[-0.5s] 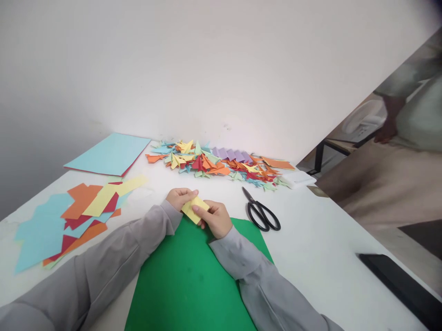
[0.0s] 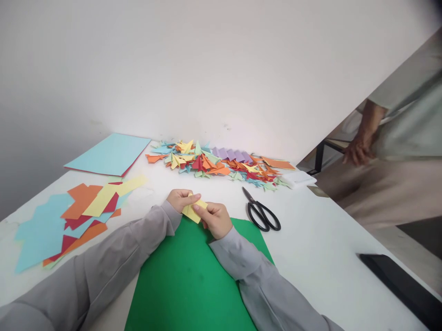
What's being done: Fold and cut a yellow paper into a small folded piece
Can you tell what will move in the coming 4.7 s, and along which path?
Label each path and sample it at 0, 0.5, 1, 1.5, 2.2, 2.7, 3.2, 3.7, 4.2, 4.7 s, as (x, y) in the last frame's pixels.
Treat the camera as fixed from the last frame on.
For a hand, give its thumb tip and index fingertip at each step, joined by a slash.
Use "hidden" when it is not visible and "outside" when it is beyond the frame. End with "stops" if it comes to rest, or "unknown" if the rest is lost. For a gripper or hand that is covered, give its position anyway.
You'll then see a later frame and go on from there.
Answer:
small folded yellow paper: (195, 209) (208, 205) (210, 199) (211, 200) (211, 201) (211, 199) (211, 201) (211, 205) (207, 204) (206, 203)
left hand: (202, 194)/(191, 204) (205, 202)/(199, 204) (209, 204)/(203, 209) (210, 209)/(207, 212) (205, 211)/(204, 214) (204, 212)/(209, 212) (211, 210)/(209, 216) (211, 212)/(211, 219) (212, 210)/(210, 215) (212, 207)/(209, 213)
right hand: (193, 205)/(202, 222) (213, 191)/(214, 203) (218, 188)/(213, 198) (205, 195)/(204, 203) (202, 197)/(203, 203) (203, 194)/(203, 200) (201, 196)/(201, 199) (209, 191)/(202, 201) (207, 192)/(205, 206) (212, 189)/(206, 203)

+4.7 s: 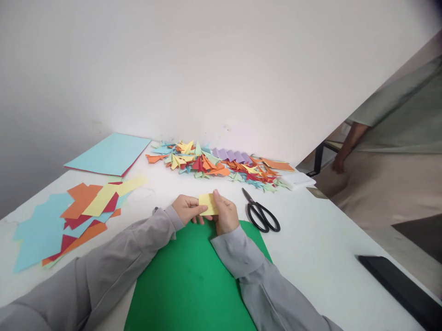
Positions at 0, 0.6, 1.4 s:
right hand: (213, 190)/(207, 204) (208, 193)/(205, 204) (203, 198)/(205, 205)

